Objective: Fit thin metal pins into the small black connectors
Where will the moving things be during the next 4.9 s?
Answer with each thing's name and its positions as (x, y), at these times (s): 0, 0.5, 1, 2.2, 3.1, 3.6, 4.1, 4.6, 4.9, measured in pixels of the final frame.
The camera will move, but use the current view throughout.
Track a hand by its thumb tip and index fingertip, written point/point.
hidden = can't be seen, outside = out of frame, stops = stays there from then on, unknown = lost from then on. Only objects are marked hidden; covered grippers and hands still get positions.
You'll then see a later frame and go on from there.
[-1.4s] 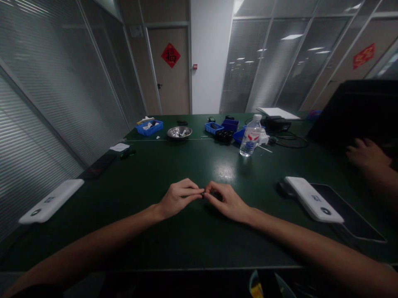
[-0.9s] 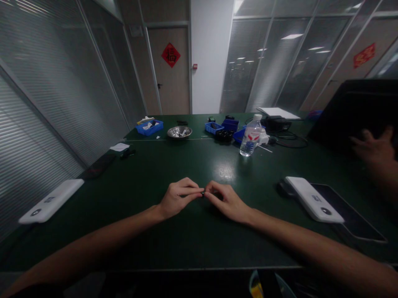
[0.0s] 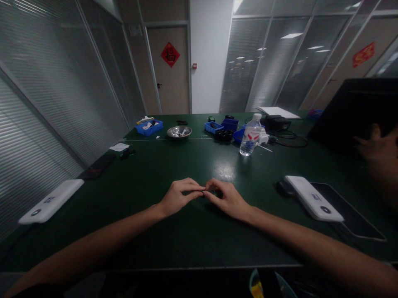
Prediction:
small black connector: (203, 195) (203, 193) (202, 193) (197, 196) (125, 168) (119, 168) stops
left hand: (202, 195)/(206, 191) (200, 194)/(207, 188) (200, 195)/(206, 191) (203, 203)/(205, 197) (125, 170)/(127, 167) (117, 169)/(120, 166) (116, 168)/(118, 165) (115, 168)/(113, 167) (115, 168)/(115, 167)
right hand: (206, 194)/(205, 192) (206, 190)/(204, 190) (208, 194)/(206, 194) (215, 183)/(216, 185) stops

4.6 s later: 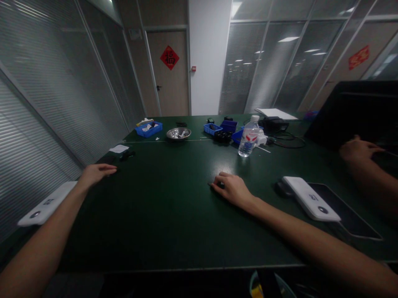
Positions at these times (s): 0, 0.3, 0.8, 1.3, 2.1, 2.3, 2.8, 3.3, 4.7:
small black connector: (116, 169) (116, 170) hidden hidden hidden (116, 170) (177, 176) (199, 195) (198, 192)
thin metal pin: (211, 185) (211, 185) (211, 184) (211, 184) (211, 184) (211, 184) (210, 186) (208, 189) (205, 191)
left hand: (115, 169)/(113, 169) (114, 170)/(115, 169) (116, 170)/(115, 171) (118, 169)/(115, 172) (121, 168)/(116, 169) (116, 172)/(116, 169) (180, 181)/(182, 174) (202, 198)/(205, 193) (200, 197)/(206, 192)
right hand: (213, 186)/(215, 187) (213, 186)/(215, 187) (213, 186)/(215, 187) (213, 186)/(215, 187) (213, 186)/(215, 187) (213, 186)/(215, 187) (212, 186)/(215, 188) (211, 189)/(212, 189) (209, 193)/(208, 193)

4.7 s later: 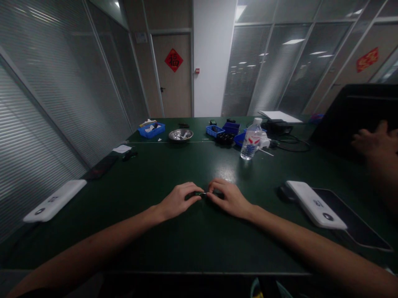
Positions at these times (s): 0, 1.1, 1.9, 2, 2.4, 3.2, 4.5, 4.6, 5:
small black connector: (198, 195) (203, 197) (195, 196) (195, 196) (191, 196) hidden (134, 184) (132, 184) (128, 182)
thin metal pin: (206, 193) (205, 195) hidden hidden hidden (212, 185) (218, 182) (218, 183) (215, 185)
left hand: (201, 200)/(207, 194) (202, 201)/(208, 195) (200, 203)/(208, 201) (199, 201)/(206, 201) (190, 196)/(195, 194) (131, 194)/(138, 190) (130, 187)/(134, 183) (128, 187)/(132, 183) (125, 187)/(128, 184)
right hand: (210, 196)/(209, 195) (206, 198)/(207, 201) (205, 204)/(206, 201) (205, 204)/(206, 201) (209, 202)/(212, 198) (216, 185)/(218, 186) (221, 179)/(223, 182) (222, 179)/(223, 182) (219, 182)/(220, 184)

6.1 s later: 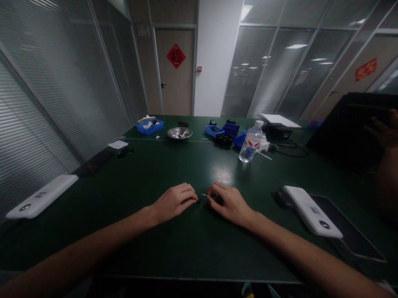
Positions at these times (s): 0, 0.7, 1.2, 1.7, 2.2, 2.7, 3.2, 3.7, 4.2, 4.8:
small black connector: (198, 200) (192, 201) (192, 202) (198, 204) (198, 204) (197, 205) (188, 200) (188, 198) (192, 202) (154, 174)
thin metal pin: (204, 195) (200, 201) (200, 201) (200, 201) (199, 202) (198, 200) (198, 197) (197, 196) (207, 192) (209, 191)
left hand: (195, 202)/(200, 201) (193, 205)/(197, 201) (193, 205)/(200, 200) (194, 205)/(202, 199) (194, 206)/(203, 199) (196, 206)/(203, 204) (194, 202)/(200, 191) (190, 201)/(195, 198) (196, 207)/(199, 204) (154, 177)/(158, 174)
right hand: (210, 199)/(209, 197) (206, 204)/(206, 203) (206, 205)/(205, 205) (204, 204)/(205, 206) (202, 203)/(204, 206) (202, 205)/(201, 204) (206, 202)/(202, 200) (208, 202)/(200, 195) (214, 194)/(212, 192) (214, 194)/(213, 192)

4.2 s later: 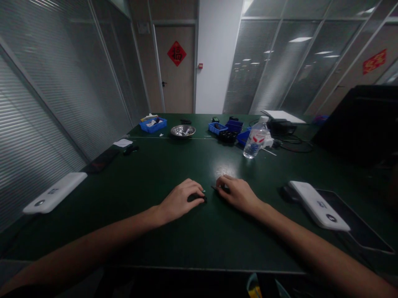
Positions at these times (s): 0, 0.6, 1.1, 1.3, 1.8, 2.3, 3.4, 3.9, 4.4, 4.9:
small black connector: (199, 198) (160, 171) (140, 164) stops
left hand: (203, 202)/(206, 199) (161, 174)/(165, 171) (142, 164)/(143, 165) (140, 164)/(143, 162) (140, 164)/(141, 165) (140, 164)/(141, 163) (139, 165)/(142, 163) (112, 159)/(108, 155) (137, 159)/(138, 158) (142, 165)/(144, 163)

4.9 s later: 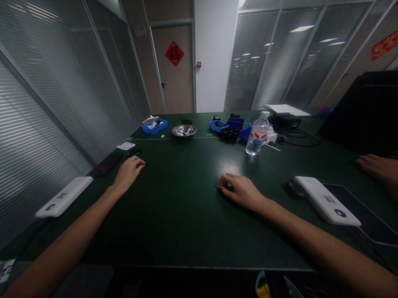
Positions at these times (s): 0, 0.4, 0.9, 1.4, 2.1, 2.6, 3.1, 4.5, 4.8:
small black connector: (145, 165) (145, 165) (144, 165) (198, 197) (200, 197) (205, 197) (206, 204) (201, 202) (202, 201)
thin metal pin: (217, 186) (217, 187) (217, 187) (210, 199) (209, 197) (209, 195) hidden (220, 184) (219, 184)
left hand: (145, 166)/(146, 165) (144, 166)/(146, 166) (144, 166)/(146, 164) (199, 202)/(203, 196) (202, 200)/(206, 197) (201, 199)/(206, 195) (203, 206)/(211, 201) (202, 210)/(210, 185) (204, 206)/(209, 202)
right hand: (222, 189)/(222, 187) (222, 189)/(221, 188) (223, 189)/(222, 188) (216, 201)/(215, 199) (216, 201)/(216, 199) (214, 198)/(216, 199) (213, 205)/(212, 202) (225, 187)/(226, 187) (225, 187)/(226, 186)

